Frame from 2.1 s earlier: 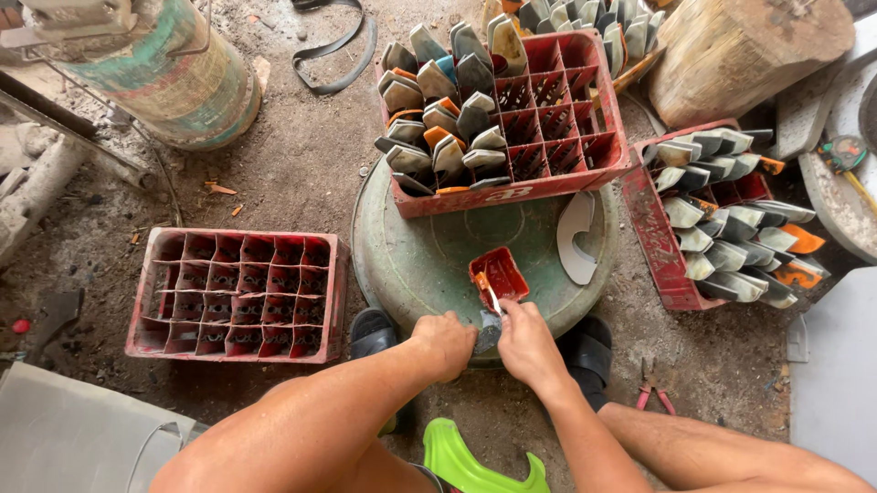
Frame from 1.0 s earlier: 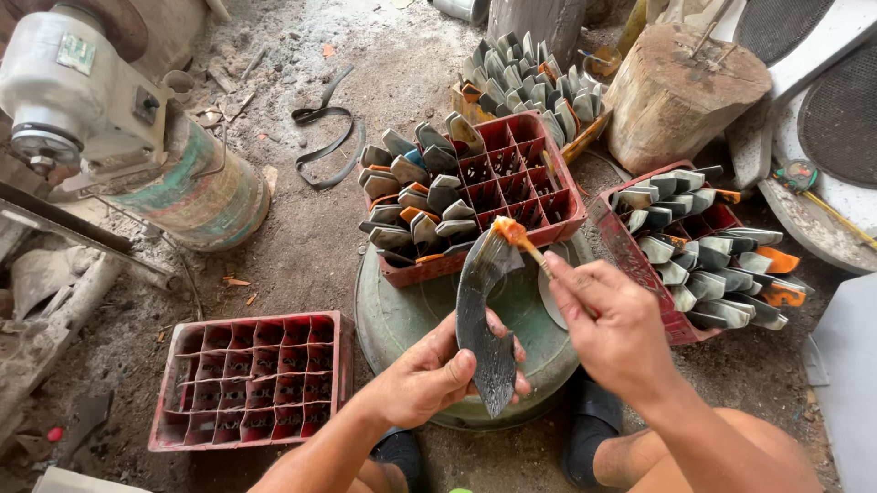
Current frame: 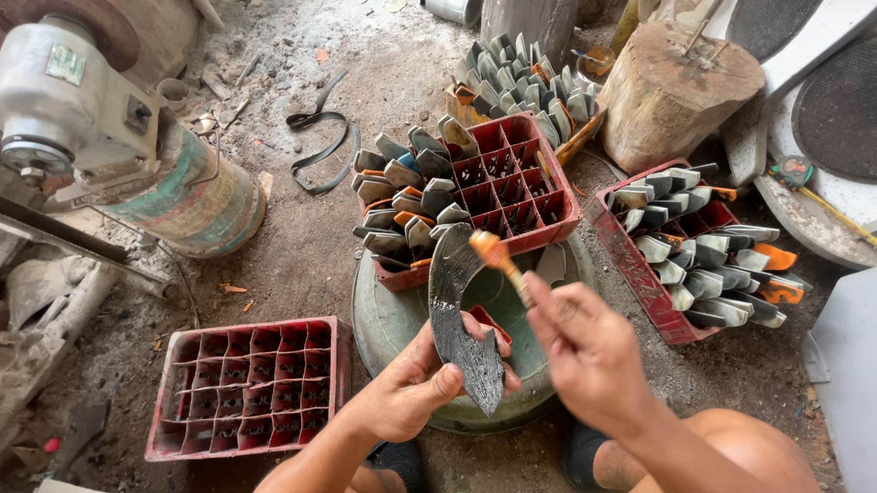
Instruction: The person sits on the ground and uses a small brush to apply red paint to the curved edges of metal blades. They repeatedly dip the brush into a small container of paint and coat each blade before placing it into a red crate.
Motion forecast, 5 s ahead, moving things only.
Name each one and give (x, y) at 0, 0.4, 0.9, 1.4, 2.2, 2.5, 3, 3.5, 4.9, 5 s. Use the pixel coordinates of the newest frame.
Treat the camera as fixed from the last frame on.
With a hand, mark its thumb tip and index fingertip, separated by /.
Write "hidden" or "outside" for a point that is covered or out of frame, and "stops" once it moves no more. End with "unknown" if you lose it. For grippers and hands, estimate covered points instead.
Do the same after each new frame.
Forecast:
toothbrush with orange-stained bristles: (517, 279) (548, 269) (514, 315) (538, 280) (520, 318) (521, 308) (530, 293) (523, 306) (646, 167) (677, 158)
dark curved blade: (448, 312) (465, 299) (471, 310) (486, 321) (482, 325) (472, 320) (468, 313) (471, 314) (508, 209) (472, 174)
left hand: (455, 368)/(482, 331) (447, 357)/(448, 313) (419, 347)/(433, 306) (419, 357)/(443, 319) (421, 356)/(444, 316) (438, 357)/(440, 316) (438, 353)/(433, 312) (438, 351)/(437, 311) (471, 198)/(460, 173) (450, 158)/(443, 154)
right hand: (530, 317)/(522, 275) (572, 294)/(561, 261) (545, 339)/(520, 314) (563, 299)/(546, 278) (553, 333)/(528, 310) (550, 322)/(531, 300) (560, 313)/(543, 288) (551, 319)/(533, 298) (639, 172)/(600, 176) (662, 162)/(626, 166)

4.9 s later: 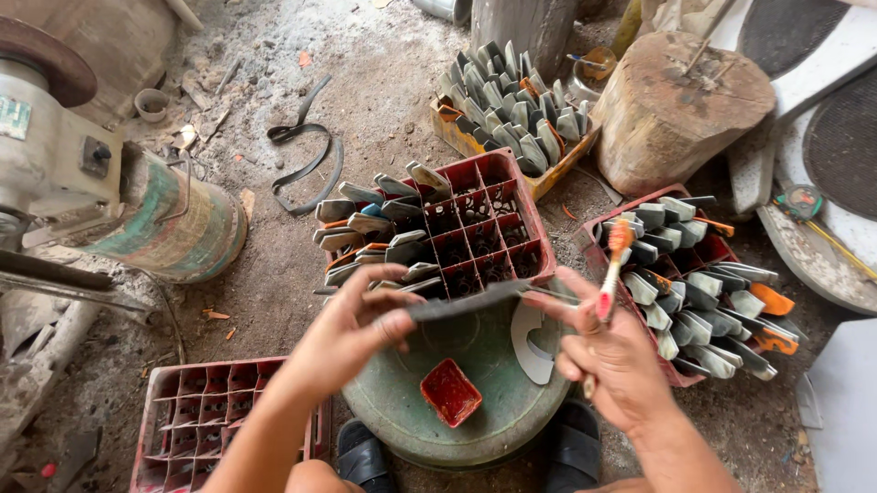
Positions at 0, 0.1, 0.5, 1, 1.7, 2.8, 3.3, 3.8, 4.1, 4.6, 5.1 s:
toothbrush with orange-stained bristles: (610, 281) (645, 274) (689, 281) (690, 284) (691, 293) (736, 320) (613, 325) (473, 404) (468, 416) (449, 428) (472, 409)
dark curved blade: (463, 303) (431, 251) (431, 185) (433, 189) hidden (422, 197) stops
stack of light gray curved blades: (526, 342) (526, 342) (526, 342) (526, 342) (526, 342) (533, 336) (512, 391) (421, 466) outside (397, 486) (402, 458)
single gray curved blade: hidden hidden hidden hidden hidden hidden (530, 348) (478, 383) (444, 407) hidden hidden
left hand: (409, 319)/(406, 276) (394, 256)/(394, 241) (421, 173)/(394, 162) (418, 179)/(409, 187) (460, 186)/(423, 170) (519, 340)/(500, 321) (524, 402)/(515, 388) (431, 488)/(417, 485) (374, 491)/(393, 490) outside (400, 483)/(391, 483)
right hand: (597, 298)/(563, 274) (624, 289)/(593, 264) (647, 303)/(621, 273) (643, 312)/(616, 280) (639, 324)/(618, 286) (684, 339)/(650, 314) (574, 358)/(579, 347) (451, 442)/(458, 437) (438, 452)/(446, 454) (421, 473)/(428, 457) (435, 444)/(445, 416)

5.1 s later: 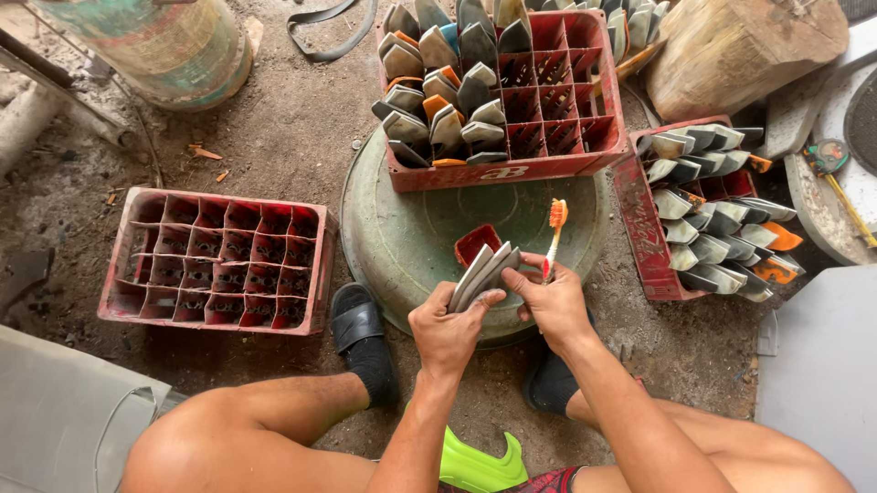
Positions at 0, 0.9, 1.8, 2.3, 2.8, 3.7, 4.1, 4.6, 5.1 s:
toothbrush with orange-stained bristles: (552, 248) (522, 248) (503, 274) (493, 267) (505, 256) (606, 239) (488, 291) (503, 277) (505, 267)
stack of light gray curved blades: (481, 278) (474, 292) (463, 327) (475, 313) (472, 309) (423, 312) (428, 288) (443, 294) (442, 296)
small red paint container: (477, 246) (477, 246) (477, 246) (479, 255) (468, 248) (511, 280) stops
left hand: (493, 287)/(474, 293) (484, 309)/(456, 261) (454, 341)/(453, 365) (474, 326)/(466, 348) (475, 324)/(465, 347) (407, 333)/(416, 341) (414, 318)/(445, 324) (434, 332)/(458, 339) (434, 342)/(457, 344)
right hand: (511, 274)/(515, 258) (482, 286)/(484, 236) (520, 287)/(518, 275) (512, 280)/(503, 274) (520, 263)/(515, 262) (656, 231)/(618, 236) (503, 319)/(495, 290) (512, 302)/(509, 273) (519, 297)/(515, 267)

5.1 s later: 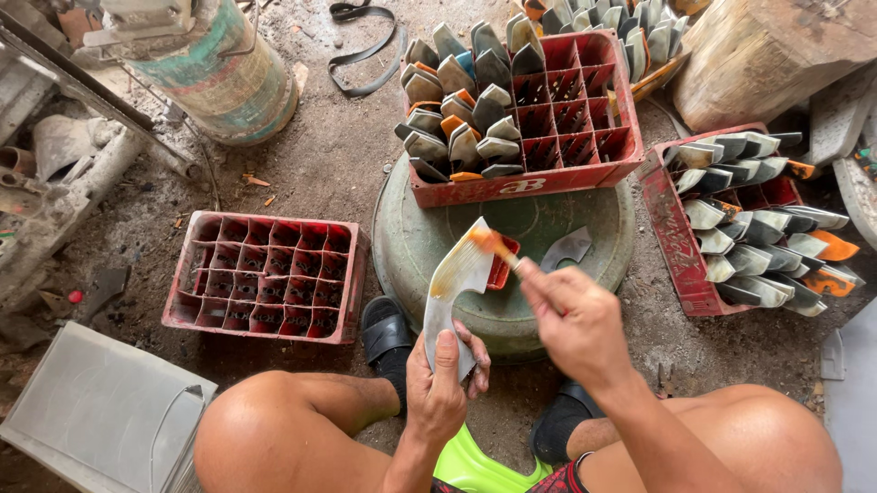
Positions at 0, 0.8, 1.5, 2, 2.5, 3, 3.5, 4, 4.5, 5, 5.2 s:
toothbrush with orange-stained bristles: (513, 262) (518, 318) (517, 268) (496, 312) (518, 285) (513, 278) (493, 293) (573, 262) (525, 307) (561, 246) (559, 248)
stack of light gray curved blades: (448, 288) (438, 290) (453, 298) (455, 309) (452, 306) (434, 293) (439, 295) (489, 291) (492, 271) (498, 287) (493, 283)
left hand: (443, 333)/(467, 337) (428, 336)/(455, 342) (442, 348)/(470, 347) (386, 363)/(468, 349) (385, 360)/(465, 350) (388, 341)/(448, 341) (399, 339)/(452, 342) (469, 351)/(456, 316) (466, 339)/(452, 292) (469, 354)/(459, 310) (466, 352)/(454, 309)
right hand: (527, 291)/(521, 261) (552, 326)/(535, 304) (538, 300)/(531, 270) (529, 339)/(507, 314) (539, 312)/(527, 287) (525, 310)/(522, 278) (519, 315)/(508, 285) (597, 289)/(588, 260) (559, 327)/(537, 302) (590, 275)/(578, 249) (585, 279)/(576, 249)

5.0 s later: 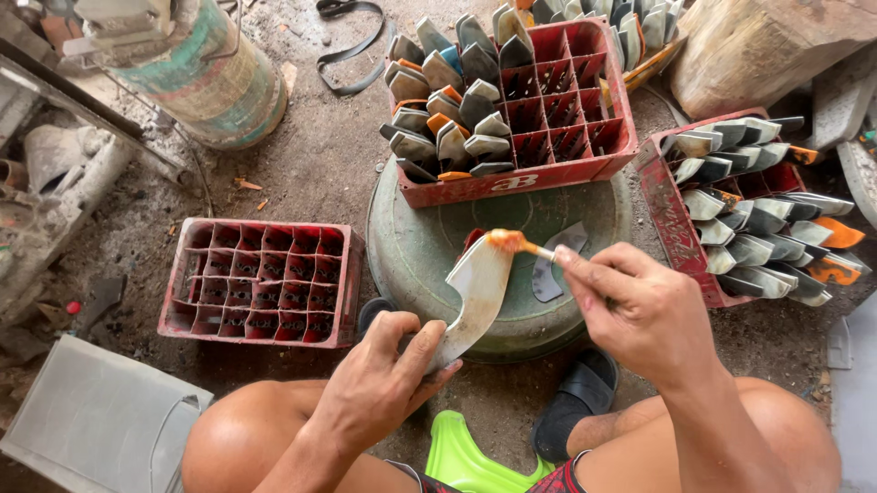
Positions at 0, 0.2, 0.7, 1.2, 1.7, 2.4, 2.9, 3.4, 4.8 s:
toothbrush with orange-stained bristles: (543, 253) (540, 255) (506, 273) (523, 260) (485, 307) (487, 315) (471, 321) (589, 278) (492, 248)
stack of light gray curved blades: (481, 297) (476, 293) (467, 291) (466, 288) (453, 287) (444, 285) (442, 283) (465, 312) (478, 323)
left hand: (454, 366)/(441, 323) (451, 364)/(436, 321) (445, 356)/(430, 314) (444, 358)/(429, 313) (422, 350)/(414, 316) (412, 339)/(386, 321) (411, 338)/(385, 315) (409, 363)/(396, 326) (492, 339)/(491, 335)
right hand: (574, 282)/(559, 255) (567, 286)/(556, 256) (528, 306)/(515, 275) (540, 288)/(533, 259) (514, 334)/(497, 311) (511, 345)/(493, 319) (497, 348)/(484, 321) (537, 320)/(550, 287) (501, 267)/(496, 257)

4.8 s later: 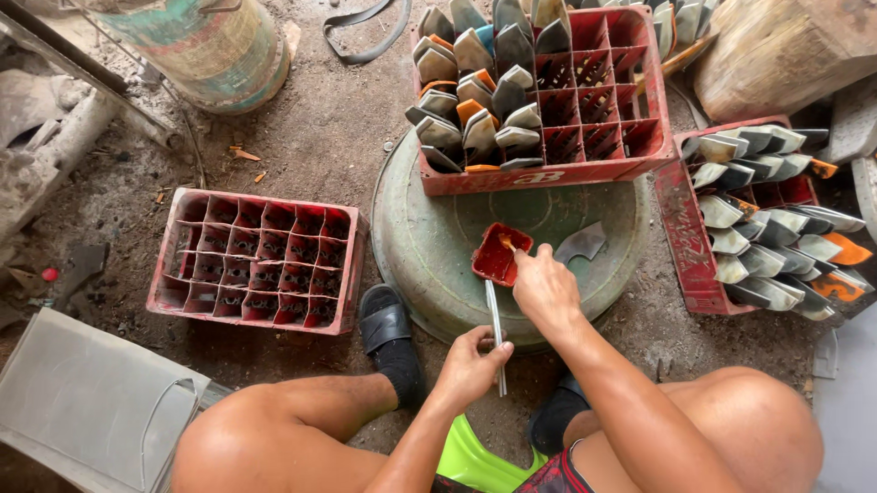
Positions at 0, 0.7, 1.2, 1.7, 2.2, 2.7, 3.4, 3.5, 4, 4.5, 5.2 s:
toothbrush with orange-stained bristles: (515, 252) (526, 278) (541, 269) (522, 295) (559, 326) (531, 355) (565, 311) (536, 342) (579, 295) (620, 281) (607, 282)
stack of light gray curved blades: (495, 329) (514, 334) (517, 339) (510, 329) (499, 355) (499, 366) (489, 367) (487, 368) (483, 363) (507, 338) (533, 288)
small red paint container: (502, 255) (522, 260) (525, 264) (536, 270) stops
left hand: (509, 347)/(507, 342) (528, 356)/(520, 342) (530, 359)/(518, 343) (521, 357)/(508, 343) (488, 377)/(520, 351) (485, 398)/(515, 363) (482, 418)/(511, 380) (482, 420)/(511, 385) (484, 419)/(509, 380) (526, 417)/(527, 368) (454, 335)/(487, 292)
right hand: (523, 273)/(518, 261) (543, 289)/(532, 281) (557, 280)/(547, 270) (542, 297)/(522, 295) (585, 353)/(572, 330) (556, 375)/(544, 350) (578, 344)/(578, 311) (558, 367)/(549, 335) (594, 330)/(592, 298) (634, 313)/(635, 280) (632, 314)/(624, 283)

